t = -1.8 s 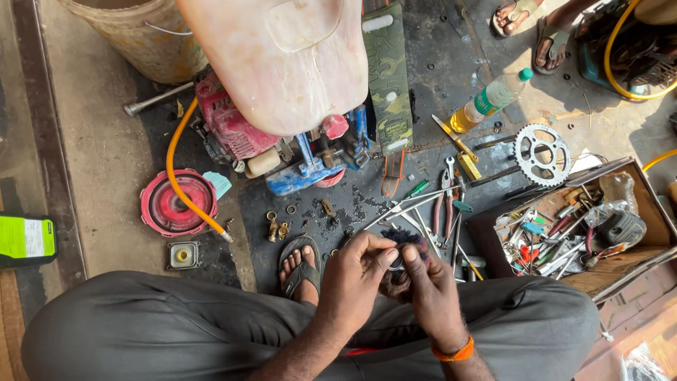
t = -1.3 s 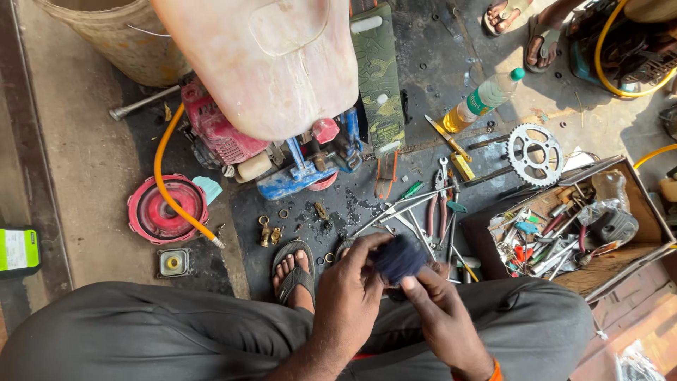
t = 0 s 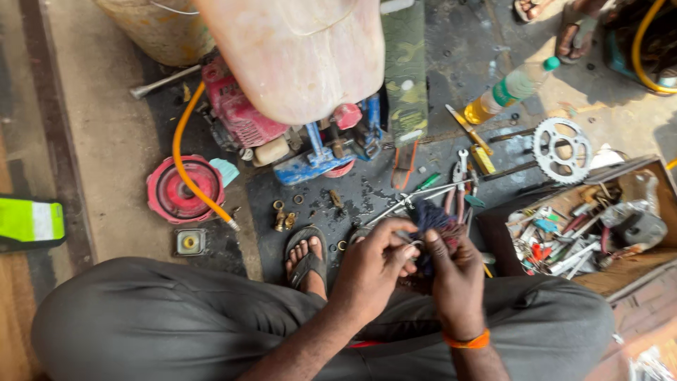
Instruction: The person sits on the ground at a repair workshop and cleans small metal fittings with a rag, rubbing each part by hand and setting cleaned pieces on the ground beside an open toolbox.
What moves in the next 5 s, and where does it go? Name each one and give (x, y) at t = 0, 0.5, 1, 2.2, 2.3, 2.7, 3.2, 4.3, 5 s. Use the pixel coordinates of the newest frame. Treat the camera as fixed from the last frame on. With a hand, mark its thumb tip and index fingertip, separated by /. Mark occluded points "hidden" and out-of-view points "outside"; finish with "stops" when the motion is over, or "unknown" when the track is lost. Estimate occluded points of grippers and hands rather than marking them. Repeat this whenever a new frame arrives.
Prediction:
dark blue and maroon rag: (434, 235) (478, 241) (499, 268) (446, 234) (453, 228) (421, 254) (405, 253) (429, 267) (431, 295)
thin metal ring: (414, 246) hidden hidden (265, 227) stops
small brass ring fitting: (342, 246) (342, 246) (342, 246) (396, 202) (409, 208) (401, 236) (388, 278) (412, 282) (414, 272)
left hand: (404, 247)/(405, 231) (257, 215)/(258, 218) (278, 203)/(269, 212) (387, 200)/(392, 209) (394, 206)/(399, 216) (398, 244)/(406, 252) (391, 247)/(398, 251) (405, 248)/(411, 262) (407, 253)/(407, 275)
right hand: (431, 237)/(427, 238) (483, 245)/(494, 243) (515, 246)/(513, 246) (478, 203)/(448, 204) (494, 210)/(460, 199) (416, 267)/(420, 226) (414, 260)/(415, 228) (410, 270)/(420, 256) (439, 246)/(421, 253)

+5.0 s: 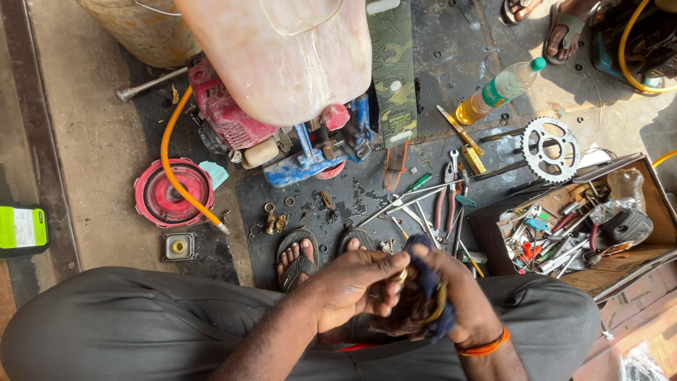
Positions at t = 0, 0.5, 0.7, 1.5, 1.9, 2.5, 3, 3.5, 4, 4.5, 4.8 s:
dark blue and maroon rag: (421, 296) (438, 267) (435, 267) (404, 263) (412, 272) (433, 270) (429, 256) (443, 333) (425, 300) (424, 305) (434, 344)
small brass ring fitting: (402, 274) (393, 244) (395, 244) (391, 265) (400, 256) (396, 241) (394, 263) (421, 274) (423, 283) (420, 280) (420, 287)
left hand: (395, 255)/(396, 277) (390, 250)/(381, 243) (391, 253)/(384, 245) (384, 265)/(384, 252) (395, 261)/(387, 253) (384, 237)/(387, 242) (394, 251)/(389, 264) (422, 284)/(419, 263) (417, 294)/(415, 283) (420, 291)/(420, 277) (419, 299)/(423, 278)
right hand: (428, 247)/(410, 254) (450, 240)/(434, 237) (447, 240)/(441, 232) (398, 265)/(406, 237) (417, 248)/(405, 238) (444, 243)/(433, 232) (414, 294)/(394, 265) (430, 306)/(416, 274) (432, 319)/(424, 288) (430, 316)/(425, 281) (420, 319)/(398, 287)

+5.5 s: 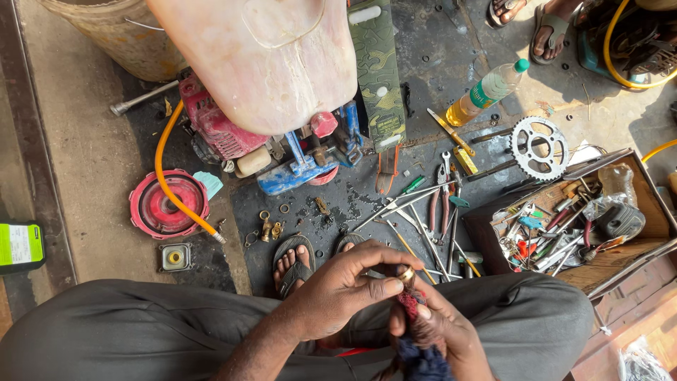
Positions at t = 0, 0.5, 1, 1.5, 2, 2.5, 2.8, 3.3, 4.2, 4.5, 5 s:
dark blue and maroon rag: (420, 337) (451, 294) (382, 261) (418, 279) (383, 274) (436, 261) (401, 261) (429, 262) (409, 259) (388, 280) (395, 264)
small brass ring fitting: (406, 275) (362, 245) (375, 253) (389, 261) (381, 255) (374, 248) (382, 251) (397, 258) hidden hidden hidden
left hand: (394, 279)/(411, 268) (363, 245)/(379, 257) (369, 257)/(380, 268) (378, 254)/(386, 268) (375, 260)/(371, 255) (380, 257)/(371, 248) (376, 278)/(376, 256) (390, 275)/(385, 259) (390, 263)/(395, 266) (380, 261)/(389, 264) (378, 259)/(382, 270)
right hand: (422, 314)/(397, 279) (478, 255)/(463, 244) (377, 273)/(386, 231) (424, 258)/(406, 238) (386, 292)/(393, 260) (453, 242)/(430, 236) (384, 269)/(383, 247) (439, 242)/(424, 230) (434, 273)/(415, 239) (399, 289)/(394, 267) (387, 279)/(389, 251)

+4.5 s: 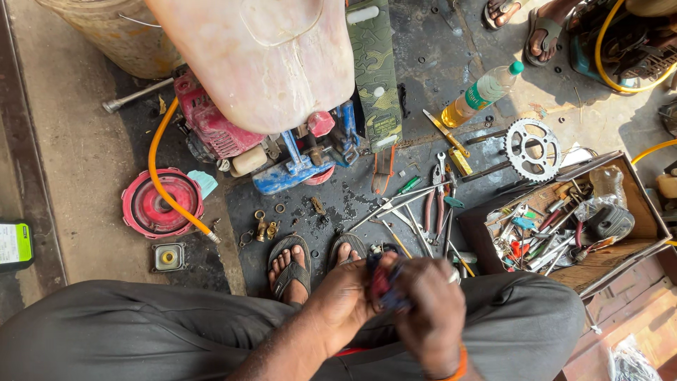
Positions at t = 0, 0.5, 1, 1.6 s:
dark blue and maroon rag: (385, 279) (393, 263) (378, 264) (418, 271)
left hand: (377, 260)/(386, 263) (375, 259)/(380, 270) (369, 252)/(380, 261) (376, 264)/(380, 280)
right hand: (396, 289)/(392, 266) (384, 279)/(386, 250) (397, 278)/(388, 238) (426, 262)/(410, 242)

